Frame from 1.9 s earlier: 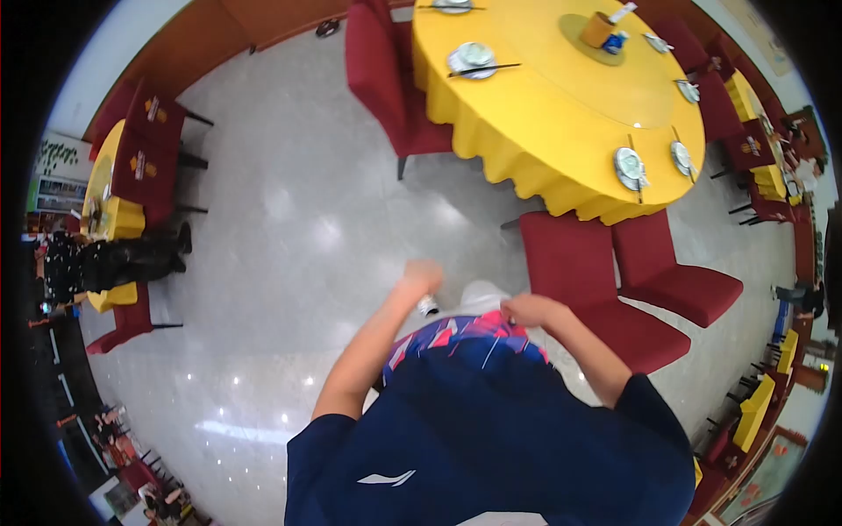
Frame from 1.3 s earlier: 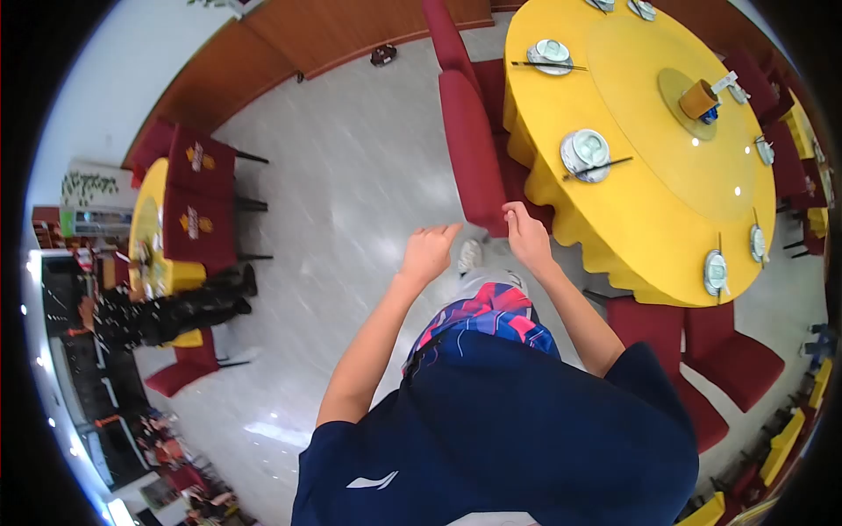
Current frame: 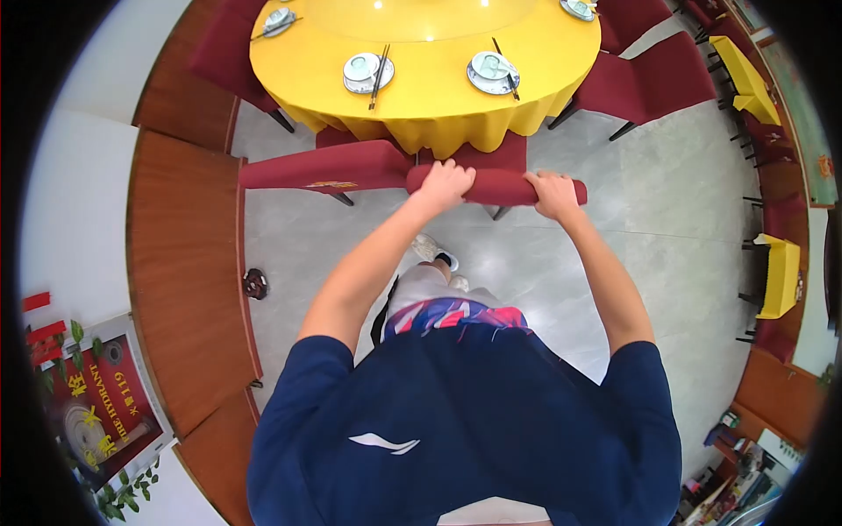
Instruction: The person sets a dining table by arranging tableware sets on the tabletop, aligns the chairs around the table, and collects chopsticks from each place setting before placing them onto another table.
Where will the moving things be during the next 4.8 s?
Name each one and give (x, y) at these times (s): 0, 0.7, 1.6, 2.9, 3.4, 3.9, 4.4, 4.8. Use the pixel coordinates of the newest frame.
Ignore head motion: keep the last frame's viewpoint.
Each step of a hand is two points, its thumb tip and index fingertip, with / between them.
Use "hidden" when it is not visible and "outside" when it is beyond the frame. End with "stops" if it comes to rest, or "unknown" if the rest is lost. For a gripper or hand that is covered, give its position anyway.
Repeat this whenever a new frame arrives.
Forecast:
red upholstered chair: (496, 181) (490, 246) (463, 234) stops
red upholstered chair: (335, 164) (335, 164) (307, 181) (272, 236) (305, 233) (205, 70) stops
left hand: (460, 197)/(465, 178) (457, 324)/(468, 288) (275, 194)/(275, 182) (278, 287)/(278, 267) (212, 263)/(219, 255) (187, 237)/(188, 241) (187, 118)/(190, 117) (192, 86)/(195, 87)
right hand: (542, 199)/(529, 180) (496, 320)/(491, 281) (347, 186)/(342, 170) (344, 286)/(335, 266) (342, 280)/(349, 260) (202, 174)/(208, 171) (189, 49)/(207, 34) (196, 38)/(210, 20)

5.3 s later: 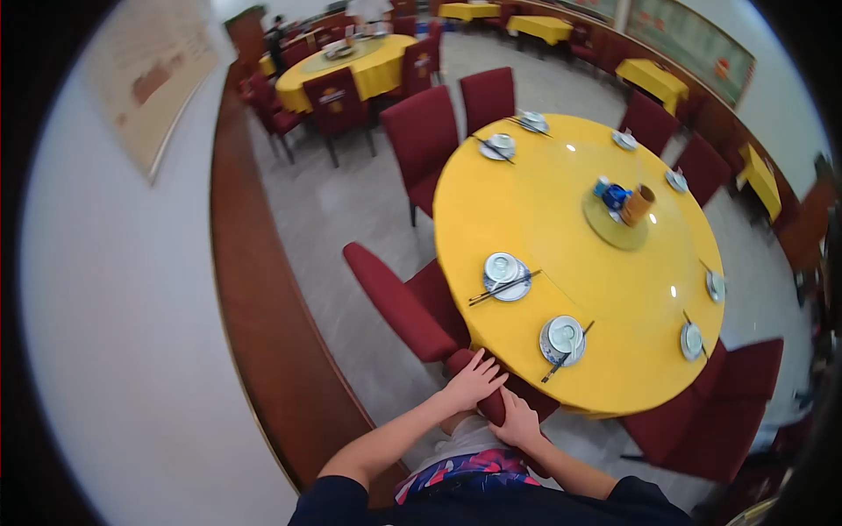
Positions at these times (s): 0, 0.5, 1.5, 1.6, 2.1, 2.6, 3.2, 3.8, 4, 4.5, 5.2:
red upholstered chair: (500, 401) (495, 416) (509, 414) (502, 418) (473, 448) (437, 460) (425, 450) stops
red upholstered chair: (405, 302) (405, 302) (405, 302) (405, 302) (405, 302) (405, 302) (409, 312) (405, 311) (383, 318) (357, 336) (366, 324)
left hand: (478, 399)/(501, 369) (483, 396)/(517, 381) (457, 393)/(475, 386) (448, 398)/(467, 392) (408, 434)/(426, 435) (347, 463)/(374, 466) (347, 277)/(368, 271) (351, 268)/(366, 269) (332, 272)/(345, 276) (294, 307)/(317, 312) (351, 168)/(348, 170)
right hand: (491, 425)/(505, 385) (494, 421)/(519, 392) (491, 433)/(504, 423) (483, 438)/(495, 428) (439, 478)/(453, 469) (376, 506)/(394, 497) (384, 337)/(403, 342) (375, 315)/(383, 303) (346, 324)/(355, 314) (298, 352)/(316, 339) (334, 208)/(343, 214)

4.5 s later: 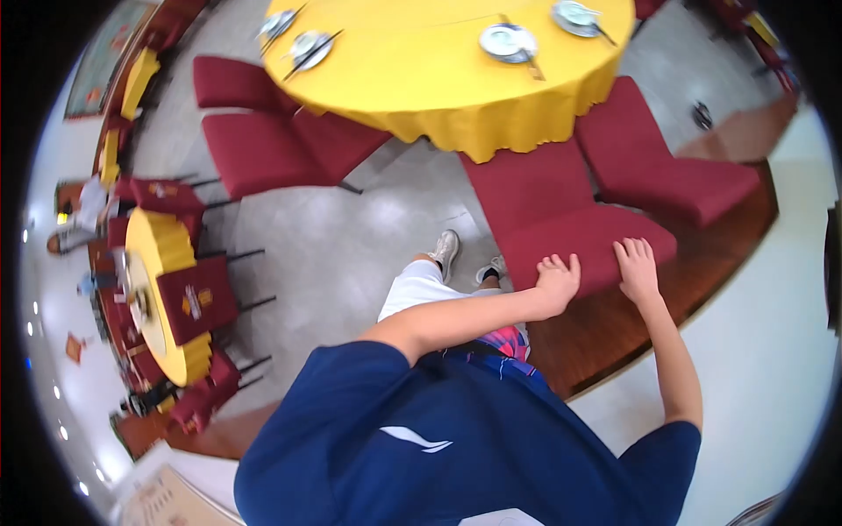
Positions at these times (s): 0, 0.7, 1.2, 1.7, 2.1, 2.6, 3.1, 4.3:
red upholstered chair: (559, 224) (539, 215) stops
red upholstered chair: (283, 151) (283, 151) (264, 139) (275, 142) (275, 154) (250, 172) stops
left hand: (557, 293)/(569, 255) (311, 233)/(311, 241) (203, 183)/(203, 169) (211, 135)/(216, 125) (208, 143)/(209, 141) (191, 180)/(196, 172) (184, 95)/(186, 79) (185, 88)/(186, 85)
right hand: (626, 276)/(617, 246) (386, 248)/(394, 235) (221, 185)/(225, 154) (218, 171)/(216, 140) (218, 169)/(220, 155) (196, 207)/(200, 187) (185, 117)/(188, 100) (185, 112)/(191, 101)

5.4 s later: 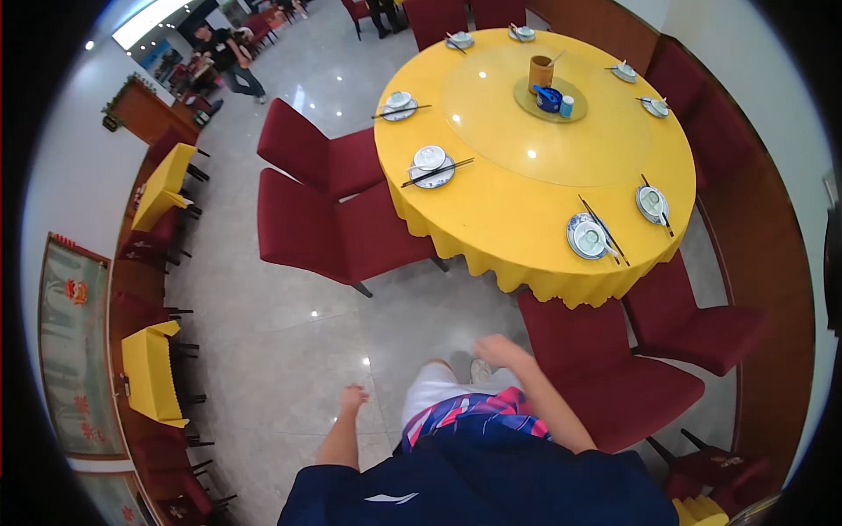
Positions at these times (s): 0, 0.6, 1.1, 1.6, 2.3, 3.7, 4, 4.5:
black chopsticks: (603, 230) (603, 230) (603, 230) (603, 230) (600, 226) (595, 152) (518, 186) (477, 186)
black chopsticks: (438, 172) (438, 172) (438, 172) (446, 181) (496, 199) (488, 202) (500, 197) (467, 203)
left hand: (364, 387)/(364, 387) (391, 216)/(391, 207) (414, 183)/(408, 171) (431, 197)/(429, 199) (482, 214)/(472, 214) (489, 205)/(481, 201) (497, 194)/(498, 201) (468, 184)/(463, 194)
right hand: (476, 350)/(482, 352) (485, 266)/(491, 272) (578, 214)/(583, 220) (608, 223)/(614, 223) (604, 221)/(608, 221) (587, 149)/(590, 153) (517, 177)/(514, 182) (481, 165)/(475, 171)

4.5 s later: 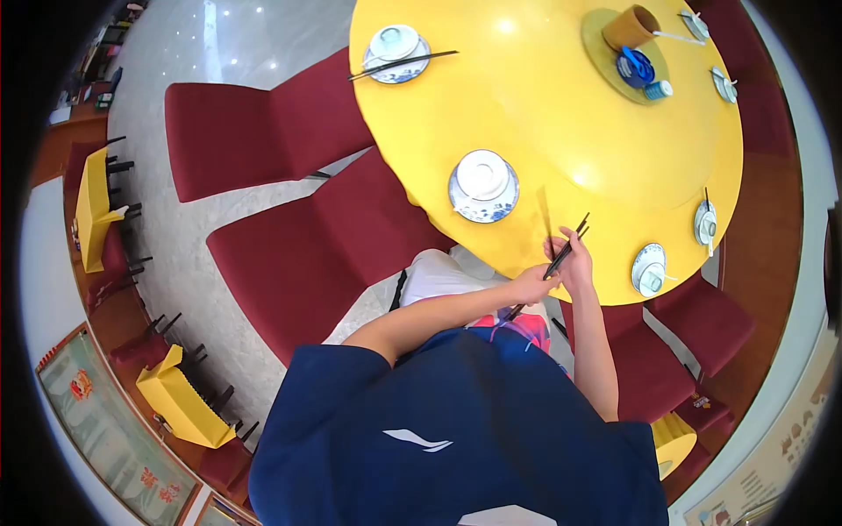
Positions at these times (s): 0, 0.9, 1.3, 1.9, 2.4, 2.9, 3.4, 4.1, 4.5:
black chopsticks: (709, 221) (709, 221) (709, 221) (709, 221) (709, 221) (709, 221) (709, 221) (725, 226) (660, 260)
black chopsticks: (547, 272) (554, 268) (575, 279) (574, 260) (596, 268) (591, 277) (594, 292) (586, 310) (551, 301)
black chopsticks: (403, 63) (403, 63) (406, 61) (443, 149) (577, 275) hidden hidden hidden hidden
left hand: (562, 273)/(552, 280) (413, 149)/(416, 151) (364, 77)/(358, 69) (407, 199)/(408, 212) (550, 293)/(538, 295) (635, 250)/(630, 257) (615, 273)/(613, 298) (592, 281)/(598, 304) (578, 290)/(580, 275)
right hand: (576, 232)/(562, 229) (552, 253)/(538, 264) (573, 267)/(563, 269) (587, 244)/(568, 245) (609, 264)/(600, 252) (607, 278)/(597, 300) (722, 269)/(721, 267) (726, 255)/(725, 255) (662, 317)/(656, 323)

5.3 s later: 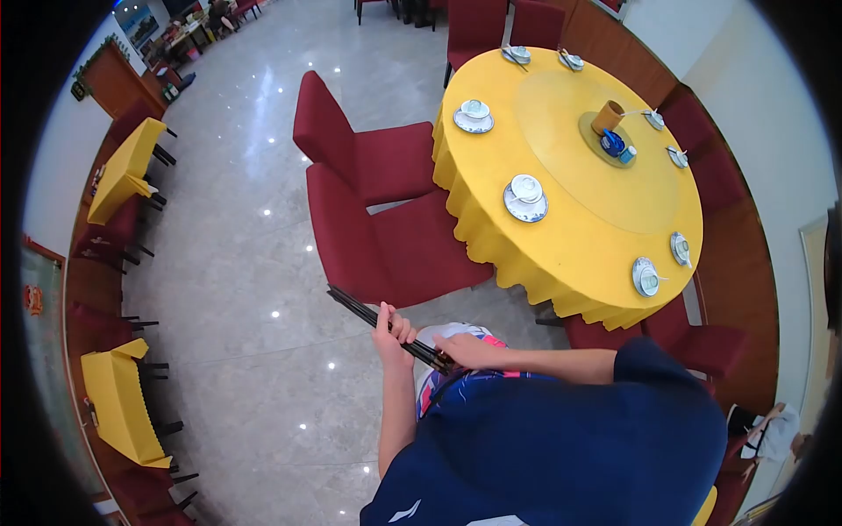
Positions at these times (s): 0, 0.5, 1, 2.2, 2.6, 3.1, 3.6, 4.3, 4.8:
black chopsticks: (392, 331) (224, 312) (208, 206) (294, 36) (322, 19) (371, 9) outside outside outside
black chopsticks: hidden hidden hidden (510, 54) (510, 54) (510, 54) (510, 55) (500, 56) outside
left hand: (378, 305)/(392, 311) (212, 292)/(220, 308) (210, 189)/(205, 205) (299, 33)/(289, 37) (329, 16)/(320, 18) (378, 7)/(369, 8) outside outside outside
right hand: (436, 333)/(437, 357) (266, 299)/(261, 312) (230, 224)/(222, 236) (293, 48)/(282, 51) (320, 27)/(313, 33) (464, 47)/(462, 46) (530, 68)/(521, 70) (515, 71)/(518, 74) outside

